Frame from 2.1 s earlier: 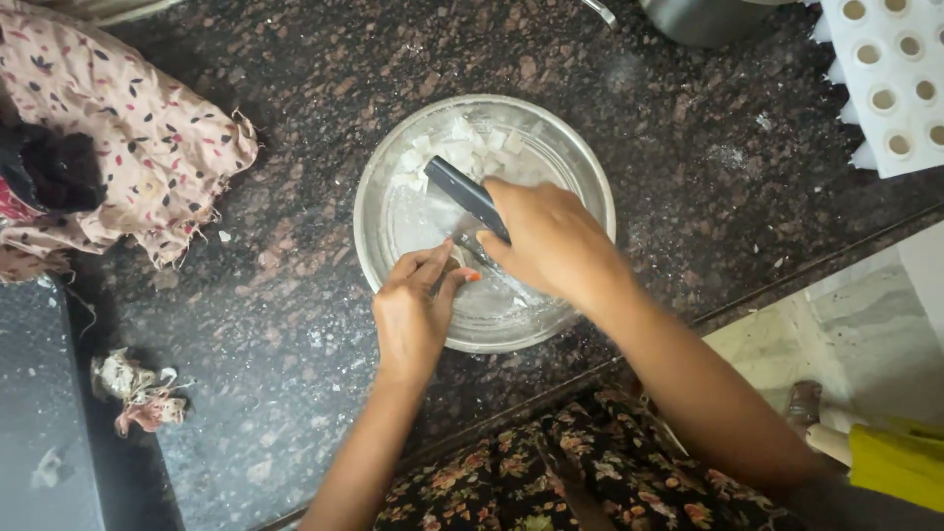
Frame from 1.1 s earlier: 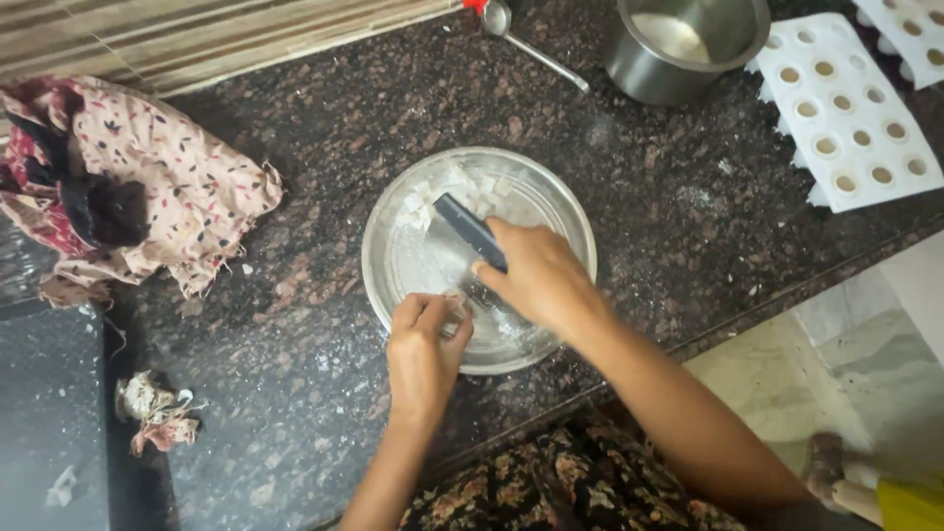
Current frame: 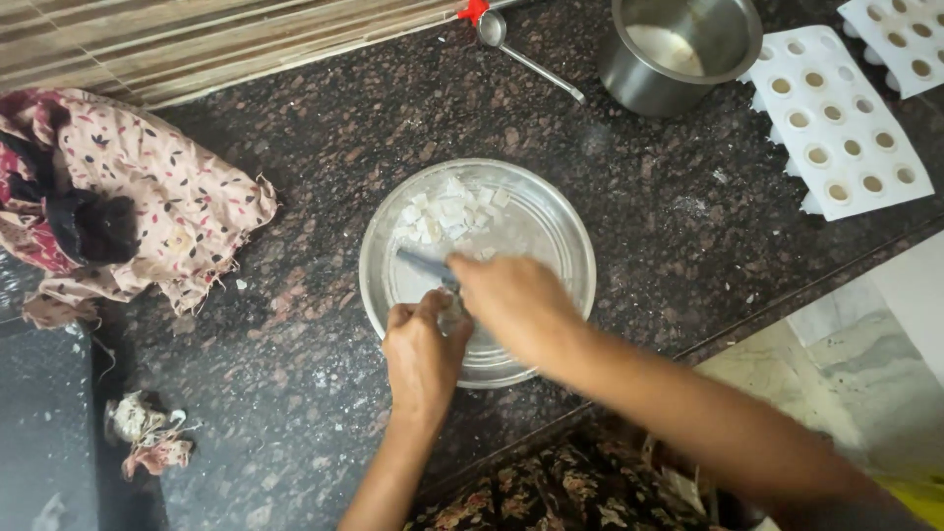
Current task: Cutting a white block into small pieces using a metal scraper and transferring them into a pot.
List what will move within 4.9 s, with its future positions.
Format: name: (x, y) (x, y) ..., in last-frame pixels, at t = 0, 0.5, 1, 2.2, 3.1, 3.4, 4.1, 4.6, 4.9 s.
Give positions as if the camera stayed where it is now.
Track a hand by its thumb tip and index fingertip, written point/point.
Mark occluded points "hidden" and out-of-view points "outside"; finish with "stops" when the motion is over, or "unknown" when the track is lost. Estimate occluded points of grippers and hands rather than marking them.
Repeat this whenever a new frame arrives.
metal scraper with dark handle: (434, 274) (490, 254) (475, 259) (436, 250) (515, 261) (506, 267) (513, 267) (498, 270) (497, 275)
small whitish block piece: (450, 307) (433, 311) (424, 290) (450, 297) (443, 307) (447, 296) (458, 292) stops
left hand: (455, 322)/(441, 294) (455, 308)/(433, 300) (436, 282)/(424, 277) (466, 299)/(444, 280) (451, 316)/(426, 289) (457, 304)/(437, 282) (459, 309)/(448, 284) (434, 307)/(446, 282) (472, 307)/(452, 283)
right hand: (480, 287)/(470, 270) (489, 268)/(487, 217) (497, 274)/(499, 249) (470, 266)/(461, 232) (522, 277)/(542, 269) (508, 284)/(528, 270) (518, 282)/(537, 270) (503, 287)/(517, 270) (506, 294)/(520, 284)

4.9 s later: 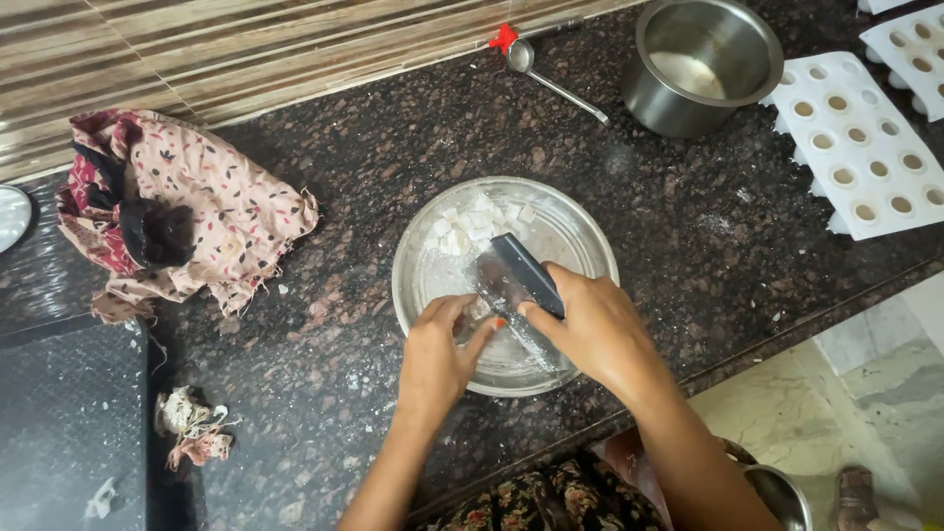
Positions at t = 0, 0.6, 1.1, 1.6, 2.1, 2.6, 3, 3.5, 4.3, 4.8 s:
metal scraper with dark handle: (518, 291) (506, 282) (517, 273) (513, 285) (486, 259) (477, 263) (482, 267) (493, 267) (506, 285) (493, 291)
left hand: (493, 322)/(474, 298) (474, 329)/(478, 311) (472, 337)/(481, 302) (478, 325)/(468, 315) (472, 326)/(471, 311) (478, 326)/(469, 318) (463, 208)/(485, 199) (466, 212)/(498, 212) (479, 337)/(452, 321) (479, 331)/(455, 315)
right hand: (526, 310)/(540, 301) (518, 303)/(535, 289) (524, 286)/(544, 274) (518, 300)/(530, 247) (495, 273)/(495, 221) (488, 282)/(492, 237) (485, 284)/(486, 241) (490, 286)/(496, 252) (510, 296)/(530, 254) (502, 306)/(518, 257)

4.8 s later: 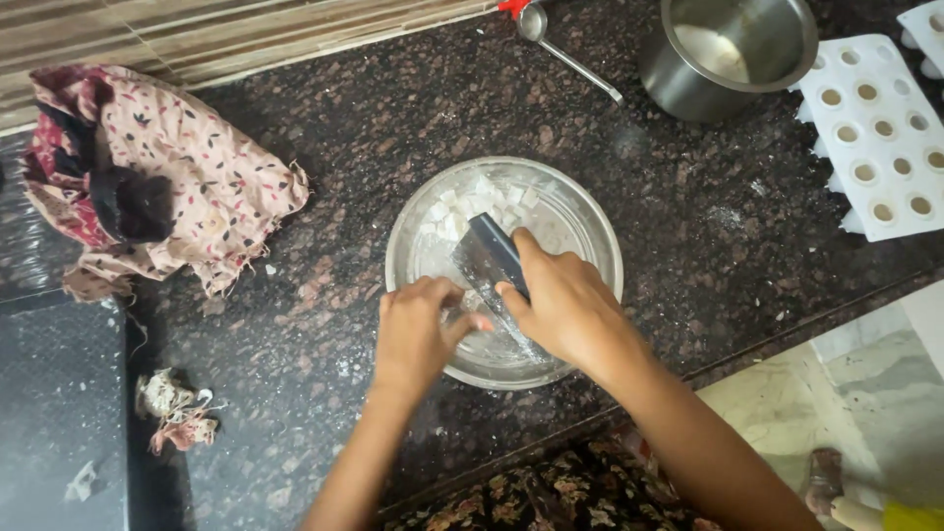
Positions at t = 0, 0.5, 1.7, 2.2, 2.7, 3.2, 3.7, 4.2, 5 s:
metal scraper with dark handle: (494, 273) (498, 267) (515, 282) (502, 277) (511, 271) (493, 273) (552, 254) (515, 280) (508, 280)
small whitish block piece: (469, 304) hidden (475, 304) (474, 303) (480, 304) (485, 306) (491, 307) (484, 307) hidden
left hand: (477, 312)/(452, 293) (487, 216)/(525, 221) (487, 320)/(461, 300) (453, 224)/(444, 208) (496, 207)/(533, 217) (480, 226)/(512, 244) (484, 323)/(494, 282) (495, 316)/(480, 297) (489, 237)/(534, 228)
right hand: (503, 289)/(522, 238) (503, 289)/(512, 251) (517, 295)/(543, 259) (511, 293)/(535, 246) (504, 289)/(522, 245) (527, 307)/(518, 259) (555, 267)/(579, 239) (522, 295)/(546, 242) (511, 303)/(519, 266)

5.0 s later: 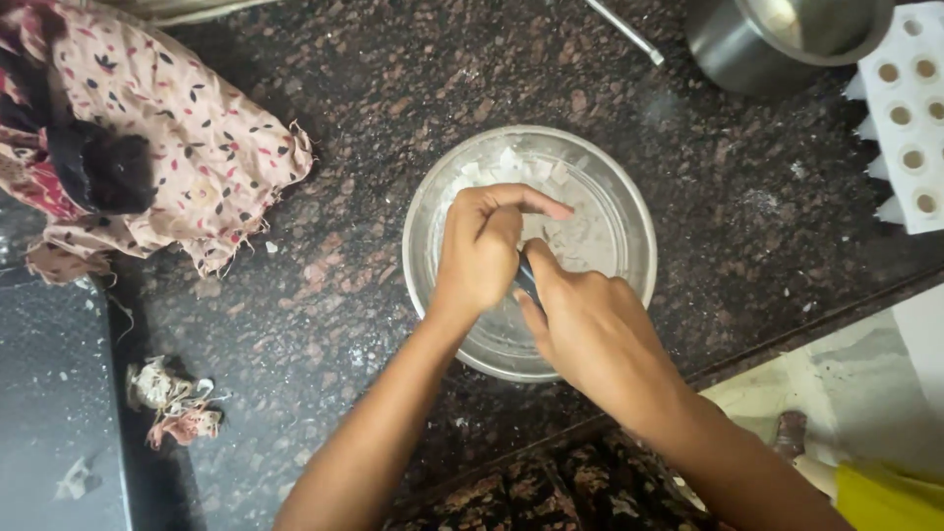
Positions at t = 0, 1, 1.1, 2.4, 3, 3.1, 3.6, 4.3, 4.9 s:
metal scraper with dark handle: (525, 276) (524, 269) (541, 251) (523, 266) (514, 266) (524, 270) (524, 270) (521, 265) (535, 244)
left hand: (506, 226)/(556, 217) (500, 214)/(530, 222) (480, 212)/(487, 184) (488, 314)/(483, 290) (462, 264)/(450, 232) (496, 213)/(472, 167) (495, 209)/(542, 205) (491, 206)/(529, 224) (486, 231)/(454, 180)
right hand: (529, 302)/(538, 261) (533, 286)/(535, 252) (544, 267)/(560, 246) (536, 287)/(553, 224) (530, 288)/(541, 241) (527, 289)/(538, 236) (525, 291)/(536, 248) (529, 291)/(527, 242) (548, 261)/(554, 241)

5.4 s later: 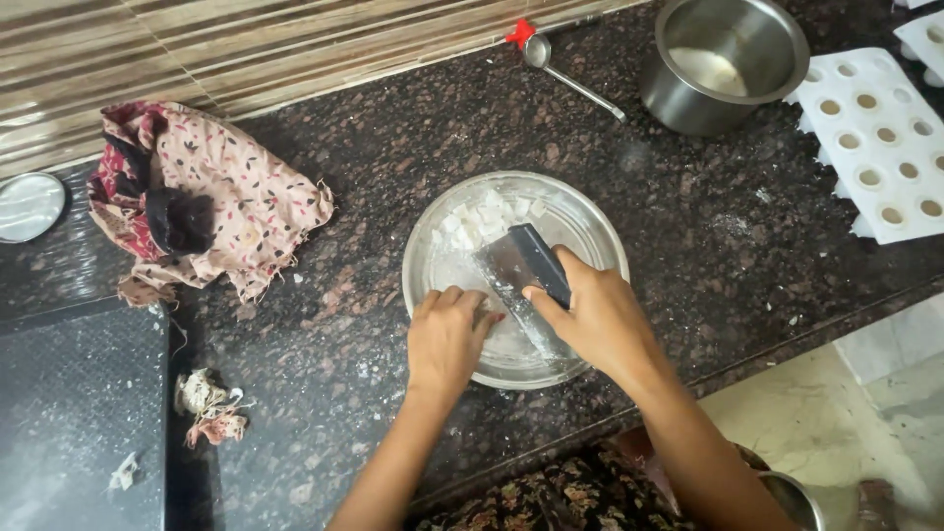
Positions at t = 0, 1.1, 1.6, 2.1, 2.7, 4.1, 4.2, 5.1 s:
metal scraper with dark handle: (528, 280) (524, 276) (531, 280) (531, 281) (523, 289) (494, 284) (494, 287) (559, 275)
left hand: (497, 316)/(480, 306) (497, 318)/(486, 304) (458, 288)/(459, 266) (508, 226)/(494, 213) (510, 240)/(522, 236) (462, 258)/(489, 271) (465, 260)/(491, 270) (484, 333)/(479, 323)
right hand: (528, 291)/(548, 269) (524, 289)/(547, 262) (532, 290)/(554, 266) (529, 300)/(551, 262) (524, 310)/(536, 275) (507, 300)/(492, 265) (510, 304)/(480, 262) (558, 287)/(567, 265)

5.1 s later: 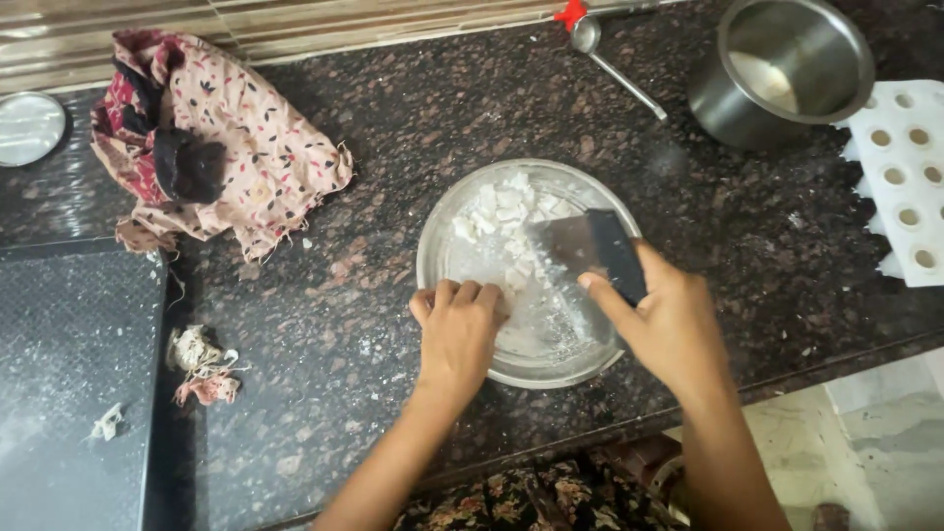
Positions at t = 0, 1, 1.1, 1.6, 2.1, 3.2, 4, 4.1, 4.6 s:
metal scraper with dark handle: (590, 267) (523, 263) (522, 262) (496, 261) (484, 269) (497, 282) (580, 253) (602, 256) (777, 321)
left hand: (498, 315)/(494, 305) (512, 223)/(522, 212) (511, 219)/(530, 209) (484, 225)/(512, 223) (462, 234)/(478, 249) (474, 239)/(495, 246) (530, 270)/(536, 254) (516, 276)/(516, 260) (500, 277)/(502, 249)
right hand: (588, 279)/(599, 258) (515, 288)/(535, 244) (513, 283)/(530, 254) (508, 289)/(518, 261) (497, 295)/(504, 262) (538, 297)/(504, 258) (576, 287)/(582, 255) (602, 288)/(606, 262) (794, 315)/(816, 299)

